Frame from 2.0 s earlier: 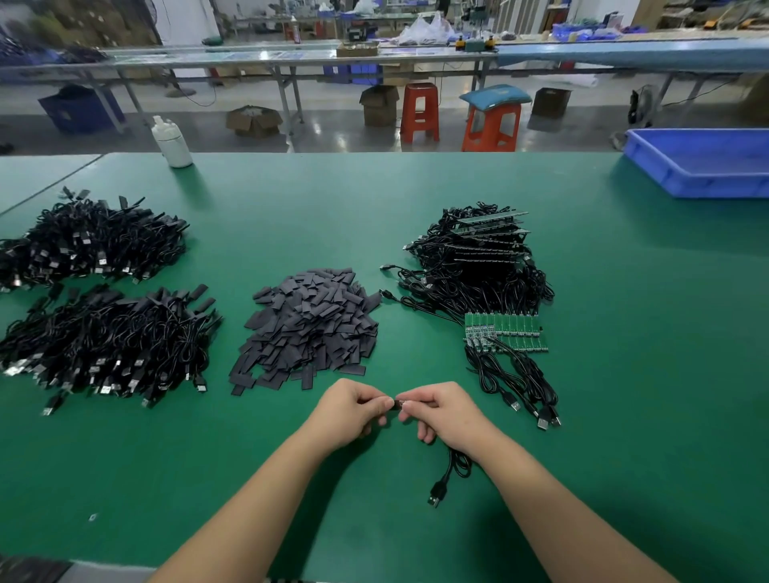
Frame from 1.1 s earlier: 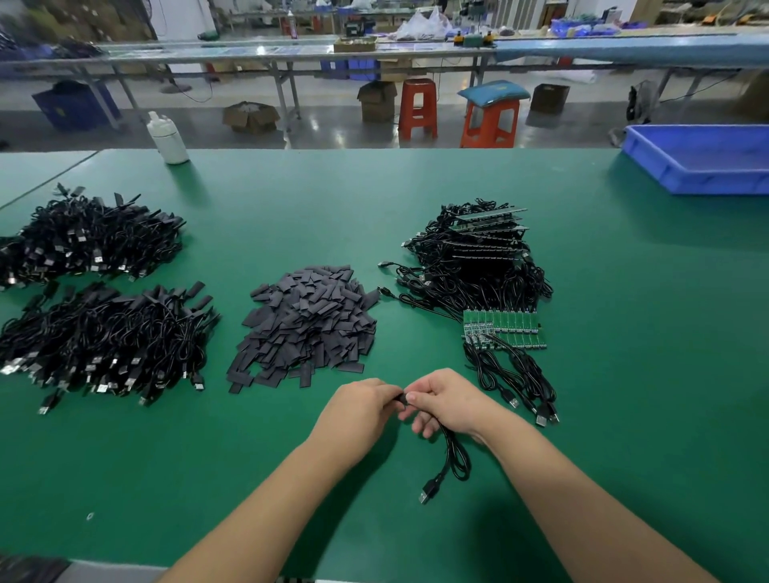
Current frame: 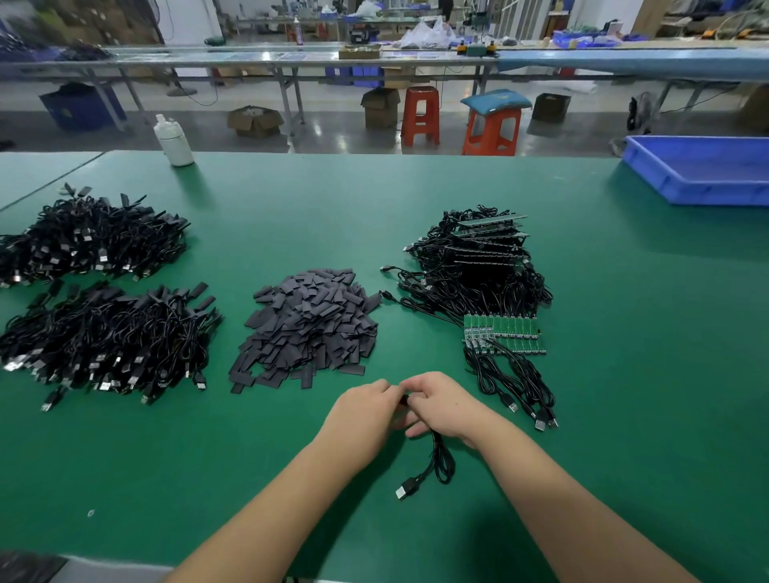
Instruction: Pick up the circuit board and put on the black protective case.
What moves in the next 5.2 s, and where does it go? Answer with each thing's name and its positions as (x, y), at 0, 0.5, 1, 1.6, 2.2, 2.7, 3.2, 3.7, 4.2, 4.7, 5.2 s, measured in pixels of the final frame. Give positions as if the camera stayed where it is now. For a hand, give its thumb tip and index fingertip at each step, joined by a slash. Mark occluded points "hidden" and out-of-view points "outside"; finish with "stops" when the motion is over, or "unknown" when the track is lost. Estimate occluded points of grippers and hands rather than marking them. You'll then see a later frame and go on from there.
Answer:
black USB cable with circuit board: (440, 458) (413, 379) (206, 314) hidden hidden hidden hidden hidden hidden hidden hidden
black protective sleeve: (402, 399) (417, 320) (203, 273) hidden hidden hidden hidden hidden hidden hidden hidden
circuit board strip with black cables: (509, 376) (509, 376) (485, 366) (492, 387) (460, 383) (471, 393) (485, 406) (487, 395) (483, 379) stops
black USB cable with circuit board: hidden hidden hidden hidden hidden hidden (449, 389) (436, 379) (421, 377) (430, 397) (438, 410)
left hand: (396, 409)/(403, 386) (415, 403)/(416, 402) (205, 331)/(204, 335) (228, 321)/(230, 314) (433, 347)/(435, 358) (441, 342)/(442, 351) (443, 341)/(439, 352) (436, 344)/(433, 350) (389, 372)/(389, 379) (311, 368)/(291, 373) (316, 374)/(318, 370)
right hand: (416, 397)/(394, 389) (413, 336)/(402, 334) (494, 349)/(517, 329) (491, 364)/(498, 358) (454, 351)/(458, 349) (450, 336)/(446, 339) (459, 332)/(457, 336) (472, 322)/(462, 316) (392, 374)/(387, 376) (407, 393)/(402, 390) (408, 389)/(403, 389)

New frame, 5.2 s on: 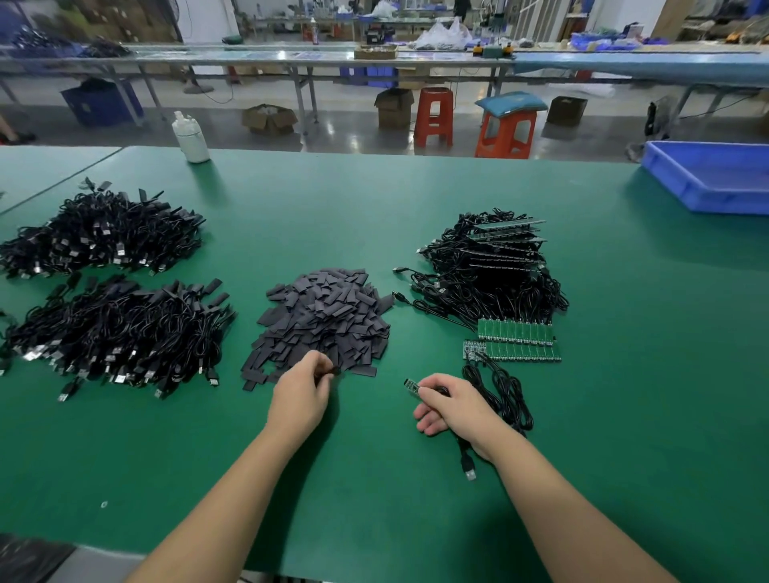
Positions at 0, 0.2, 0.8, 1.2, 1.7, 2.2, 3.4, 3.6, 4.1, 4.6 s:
black USB cable with circuit board: (451, 415) (457, 425) (451, 400) (446, 401) (448, 412) (448, 416) (456, 433) (458, 437) (454, 435) (457, 441)
black protective sleeve: (324, 373) (365, 374) (388, 369) (388, 368) (388, 376) (389, 383) (398, 390) (400, 393) (401, 390) (409, 387)
left hand: (328, 374)/(331, 371) (354, 376)/(366, 367) (382, 373)/(393, 361) (383, 371)/(393, 359) (388, 380)/(393, 362) (384, 385)/(396, 375) (396, 391)/(405, 373) (394, 395)/(405, 386) (377, 404)/(398, 386) (381, 406)/(405, 380)
right hand: (420, 393)/(416, 392) (417, 380)/(409, 388) (417, 377)/(415, 367) (415, 375)/(412, 370) (413, 383)/(410, 379) (411, 388)/(406, 386) (407, 393)/(405, 405) (408, 396)/(407, 410) (408, 390)/(406, 399) (415, 387)/(410, 402)

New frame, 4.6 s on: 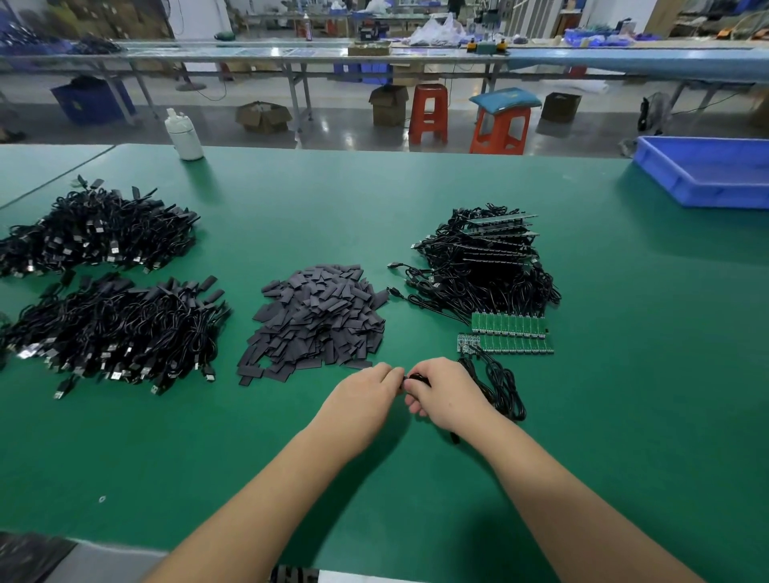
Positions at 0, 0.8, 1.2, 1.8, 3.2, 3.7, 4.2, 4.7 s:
circuit board strip with black cables: (499, 381) (499, 381) (485, 386) (452, 387) (473, 402) (476, 414) (483, 382) (483, 382)
black USB cable with circuit board: (451, 432) (398, 356) (204, 313) hidden hidden hidden hidden hidden
black protective sleeve: (404, 380) (405, 317) (211, 280) hidden hidden hidden hidden hidden
black USB cable with circuit board: hidden hidden hidden hidden (430, 388) (434, 385) (405, 419) (428, 433)
left hand: (376, 399)/(399, 373) (396, 380)/(393, 372) (201, 322)/(191, 325) (336, 335)/(336, 324) (415, 347)/(408, 361) (402, 348)/(402, 349) (386, 361)/(384, 366) (307, 349)/(302, 335)
right hand: (410, 379)/(405, 394) (421, 330)/(415, 332) (473, 358)/(497, 347) (436, 340)/(434, 338) (454, 337)/(452, 331) (449, 341)/(436, 345) (387, 383)/(390, 380) (396, 382)/(389, 380)

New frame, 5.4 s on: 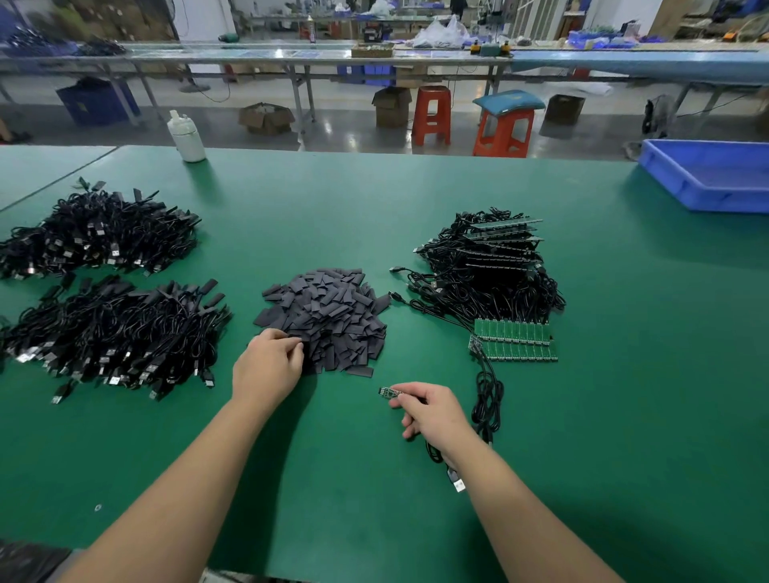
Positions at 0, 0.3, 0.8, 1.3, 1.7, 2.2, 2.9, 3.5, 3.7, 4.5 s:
black USB cable with circuit board: (433, 447) (433, 448) (437, 451) (439, 451) (437, 450) (436, 451) (425, 422) (426, 420) (428, 417) (422, 424)
black protective sleeve: (297, 344) (299, 346) (379, 402) (368, 426) (369, 426) (371, 404) (374, 397) (362, 389) (355, 386) (364, 399)
left hand: (297, 342)/(302, 343) (305, 340)/(312, 351) (371, 402)/(377, 382) (371, 405)/(378, 403) (364, 416)/(371, 405) (358, 409)/(354, 405) (364, 400)/(372, 393) (369, 398)/(372, 380) (362, 394)/(368, 378) (368, 408)/(377, 390)
right hand: (403, 398)/(391, 388) (401, 398)/(392, 390) (398, 400)/(390, 396) (399, 403)/(391, 399) (402, 398)/(392, 393) (397, 405)/(387, 397) (388, 390)/(390, 381) (392, 383)/(383, 378) (394, 383)/(383, 380) (384, 398)/(376, 398)

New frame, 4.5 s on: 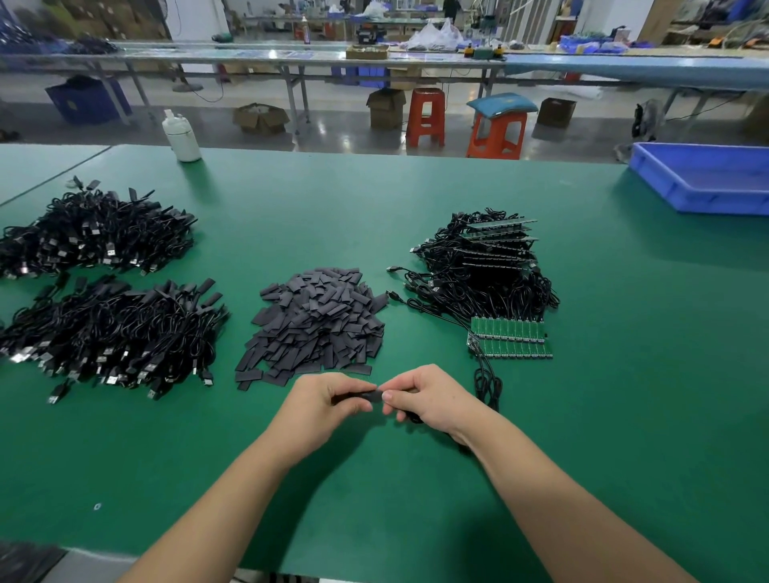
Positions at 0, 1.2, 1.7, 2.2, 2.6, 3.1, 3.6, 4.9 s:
circuit board strip with black cables: (485, 381) (485, 381) (485, 381) (485, 381) (485, 381) (485, 381) (464, 420) (467, 410)
black USB cable with circuit board: (421, 420) (445, 443) (446, 458) (425, 441) (418, 431) (395, 396) (272, 374) hidden
black protective sleeve: (364, 396) (379, 394) (382, 393) (381, 378) (378, 363) (405, 333) hidden (225, 311)
left hand: (368, 404)/(377, 387) (376, 396)/(381, 387) (368, 402)/(381, 373) (362, 395)/(379, 337) (374, 374)/(383, 344) (385, 382)/(403, 397) (282, 348)/(282, 352) (266, 308)/(260, 328)
right hand: (383, 394)/(375, 394) (391, 393)/(379, 398) (392, 392)/(384, 405) (393, 386)/(383, 400) (384, 378)/(380, 396) (403, 347)/(382, 348) (450, 361)/(451, 350) (455, 349)/(447, 354)

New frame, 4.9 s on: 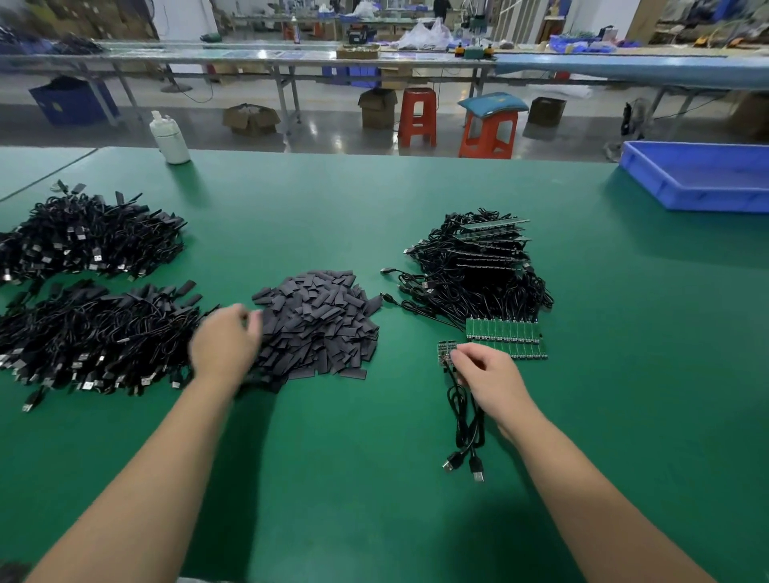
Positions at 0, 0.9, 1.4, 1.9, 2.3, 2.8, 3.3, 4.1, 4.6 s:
circuit board strip with black cables: (464, 415) (434, 397) (432, 389) (430, 387) (427, 384) (429, 380) (505, 402) (488, 399) (488, 399)
black USB cable with circuit board: hidden hidden hidden hidden hidden (409, 363) (407, 393) (439, 414) (422, 409)
left hand: (257, 314)/(252, 333) (414, 336)/(408, 348) (415, 331)/(407, 342) (413, 331)/(411, 335) (409, 333)/(407, 339) (394, 324)/(391, 332) (384, 336)/(379, 343) (378, 356)/(375, 358) (343, 377)/(351, 366)
right hand: (450, 352)/(442, 357) (423, 335)/(421, 326) (424, 329)/(426, 317) (420, 321)/(413, 323) (418, 326)/(410, 320) (431, 313)/(424, 312) (464, 315)/(452, 307) (390, 360)/(383, 369) (405, 397)/(398, 388)

